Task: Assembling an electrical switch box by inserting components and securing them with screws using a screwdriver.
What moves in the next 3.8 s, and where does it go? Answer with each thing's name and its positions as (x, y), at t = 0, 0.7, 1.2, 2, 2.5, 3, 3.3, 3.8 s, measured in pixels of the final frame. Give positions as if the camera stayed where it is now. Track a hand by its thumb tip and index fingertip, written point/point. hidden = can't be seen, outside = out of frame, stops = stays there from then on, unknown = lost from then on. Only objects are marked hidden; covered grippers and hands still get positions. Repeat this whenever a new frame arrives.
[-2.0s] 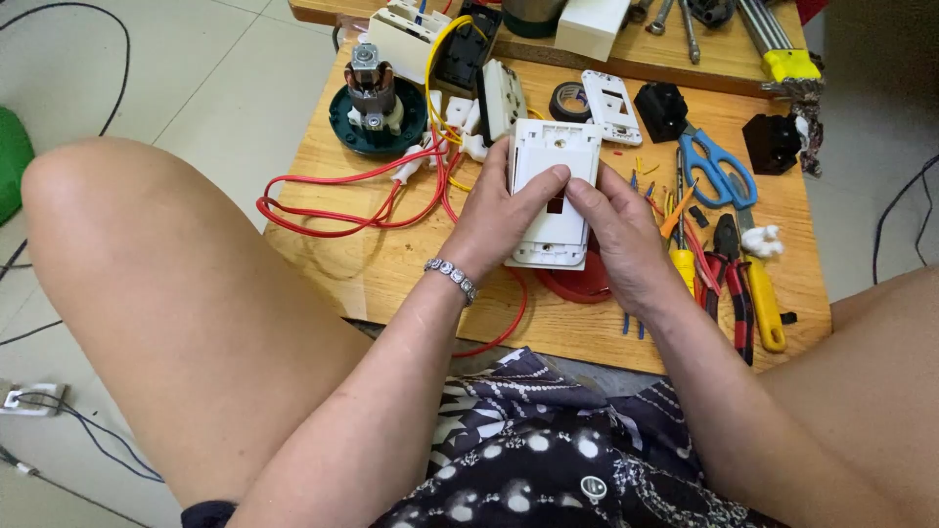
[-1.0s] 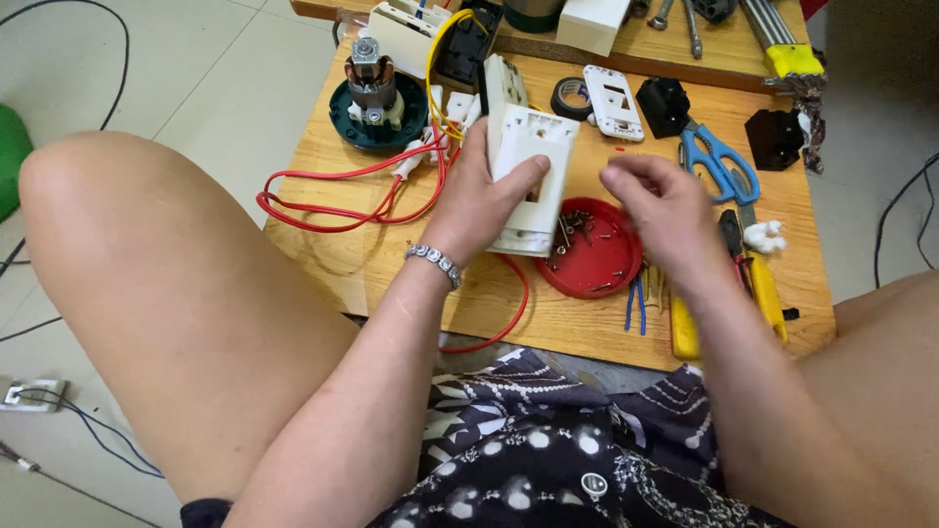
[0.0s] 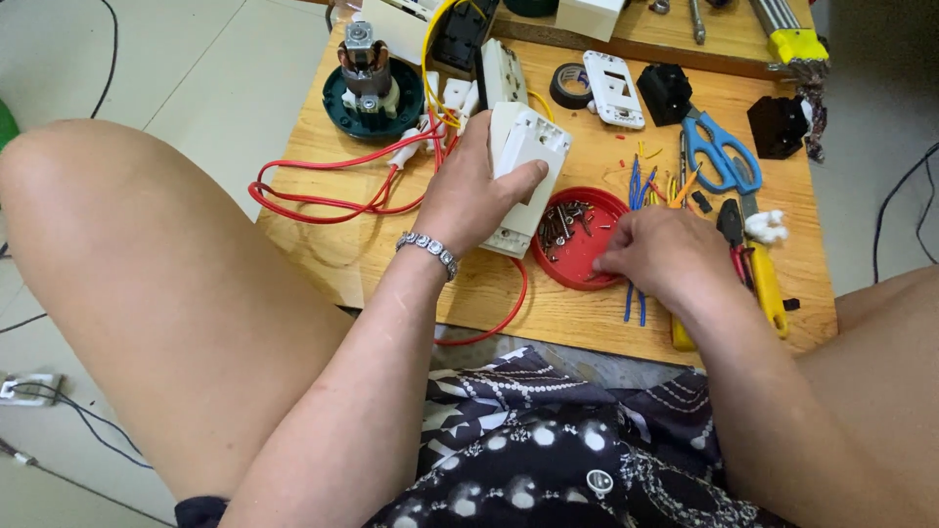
white switch box with faceplate: (525, 179) (523, 176) (531, 161) (555, 148) stops
left hand: (546, 168)/(497, 121) (549, 166)/(496, 119) (542, 163)/(501, 93) (563, 181)/(532, 100) (554, 193)/(534, 101) (560, 189)/(535, 102) (561, 195)/(537, 106) (571, 180)/(544, 106)
right hand: (608, 265)/(614, 266) (590, 270)/(584, 244) (605, 171)/(602, 165) (601, 164)/(589, 177) (597, 169)/(577, 200) (596, 171)/(571, 200) (595, 171)/(578, 203) (602, 153)/(588, 194)

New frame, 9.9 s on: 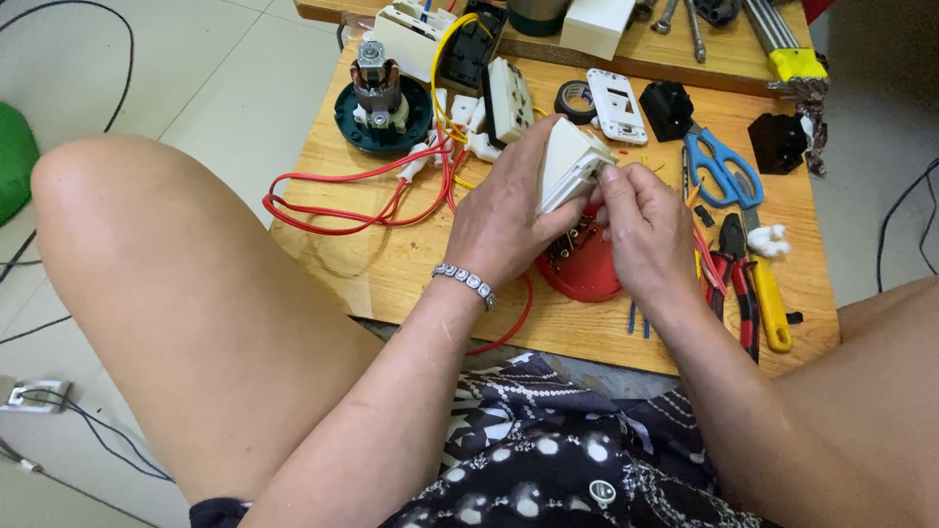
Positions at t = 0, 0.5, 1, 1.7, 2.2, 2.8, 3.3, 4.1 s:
white switch box with faceplate: (572, 167) (572, 169) (531, 154) (529, 150) (572, 197) (536, 194) (530, 189) (536, 186)
small metal screw: (597, 172) (600, 174) (553, 116) (583, 180) (562, 211) (539, 244) (545, 236) (554, 233)
left hand: (579, 201)/(556, 118) (581, 203)/(557, 120) (545, 155)/(487, 89) (526, 127)/(465, 140) (588, 181)/(526, 82) (567, 158)/(521, 161) (560, 146)/(514, 162) (560, 149)/(519, 161)
right hand: (611, 169)/(594, 204) (616, 169)/(593, 203) (612, 172)/(600, 194) (557, 192)/(563, 183) (624, 202)/(614, 156) (577, 187)/(577, 174) (560, 200)/(559, 182) (573, 194)/(571, 178)

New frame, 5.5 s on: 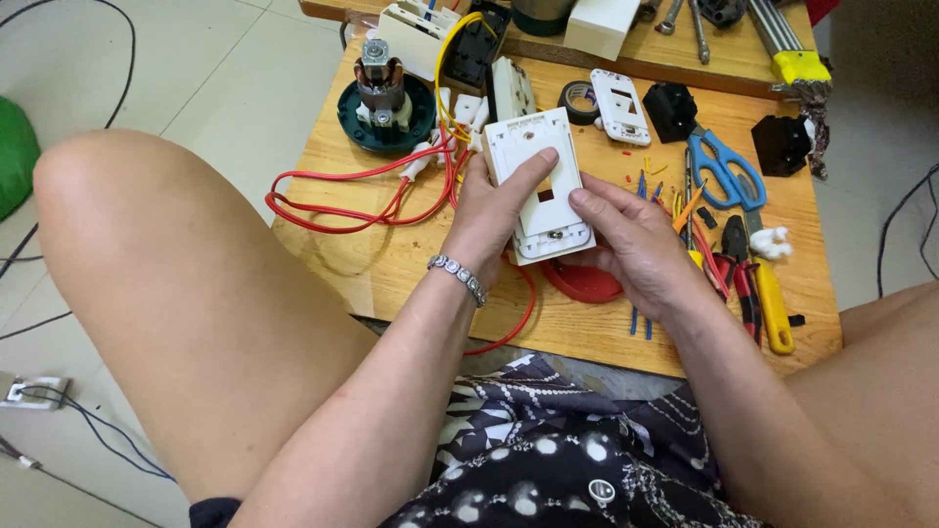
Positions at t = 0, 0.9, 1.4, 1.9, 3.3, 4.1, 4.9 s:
white switch box with faceplate: (537, 185) (537, 184) (537, 183) (537, 183) (517, 173) stops
small metal screw: (556, 235) (555, 233) (556, 233) (553, 231) (532, 225) hidden hidden
left hand: (570, 154)/(521, 156) (565, 150)/(521, 157) (564, 148)/(519, 157) (561, 152)/(520, 159) (558, 148)/(499, 140) (542, 173)/(496, 137) (547, 162)/(499, 132)
right hand: (573, 197)/(570, 176) (574, 194)/(572, 175) (577, 193)/(575, 173) (594, 181)/(573, 173) (634, 192)/(639, 193) (644, 258)/(633, 255) (623, 224)/(622, 222)

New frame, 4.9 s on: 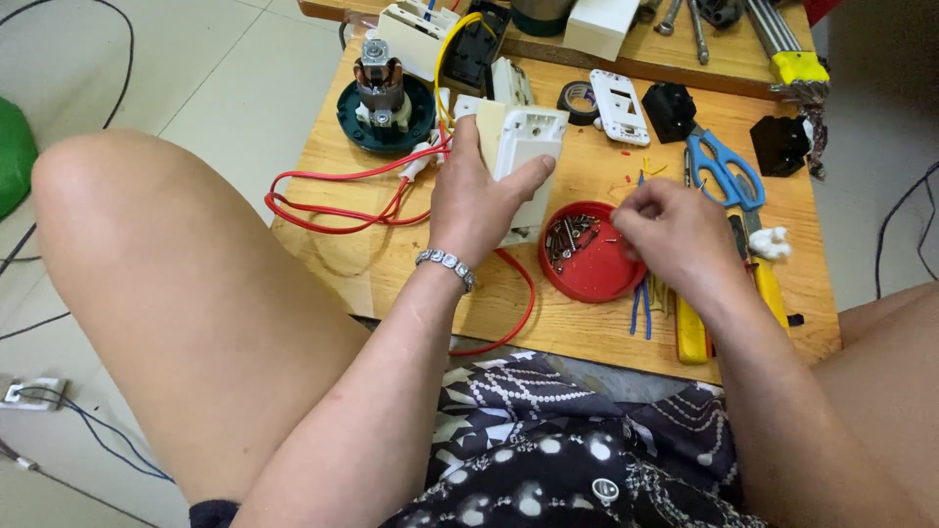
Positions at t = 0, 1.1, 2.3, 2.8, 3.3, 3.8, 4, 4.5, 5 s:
white switch box with faceplate: (519, 169) (534, 189) (572, 199) (574, 196) (582, 197) (573, 198) (577, 202) stops
small metal screw: hidden (547, 241) (558, 263) (556, 265) (559, 266) (567, 261) (568, 267) stops
small metal screw: (613, 210) (605, 176) (608, 159) (599, 167) (604, 170) (600, 155) (604, 161) stops
left hand: (548, 163)/(500, 133) (574, 170)/(520, 158) (606, 198)/(555, 159) (597, 201)/(552, 164) (604, 207)/(556, 158) (612, 188)/(555, 164) (614, 195)/(559, 173) (611, 200)/(561, 168) (609, 204)/(559, 162)
right hand: (623, 225)/(622, 223) (614, 192)/(616, 176) (616, 162)/(622, 153) (605, 173)/(609, 162) (610, 169)/(642, 156) (613, 163)/(638, 156) (622, 158)/(642, 155) (611, 162)/(638, 156) (609, 166)/(633, 159)

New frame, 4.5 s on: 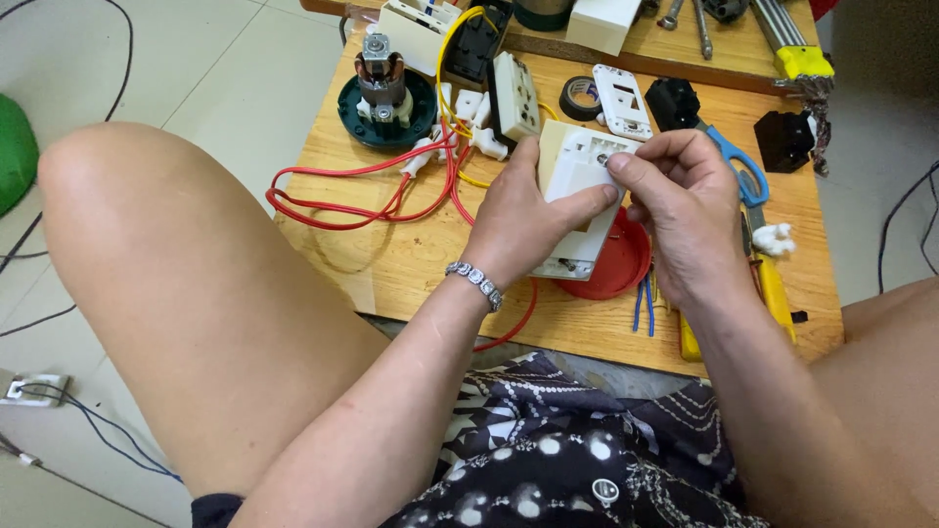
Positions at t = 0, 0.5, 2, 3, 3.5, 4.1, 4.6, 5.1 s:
white switch box with faceplate: (581, 198) (583, 199) (576, 198) (501, 168) (501, 164) (506, 146) stops
small metal screw: (568, 265) (566, 267) (572, 263) (502, 224) (506, 219) hidden hidden hidden
small metal screw: (603, 158) (603, 159) (595, 153) (516, 123) (514, 117) (525, 129) stops
small orange screwdriver: hidden hidden hidden (679, 207) (678, 162) (592, 174) stops
left hand: (613, 195)/(562, 163) (611, 200)/(561, 157) (617, 190)/(560, 167) (538, 151)/(480, 128) (541, 148)/(482, 132) (532, 158)/(479, 115) stops
right hand: (613, 157)/(641, 151) (612, 161)/(635, 154) (624, 141)/(646, 138) (655, 235)/(695, 230) (678, 200)/(694, 203) (603, 200)/(603, 192) stops

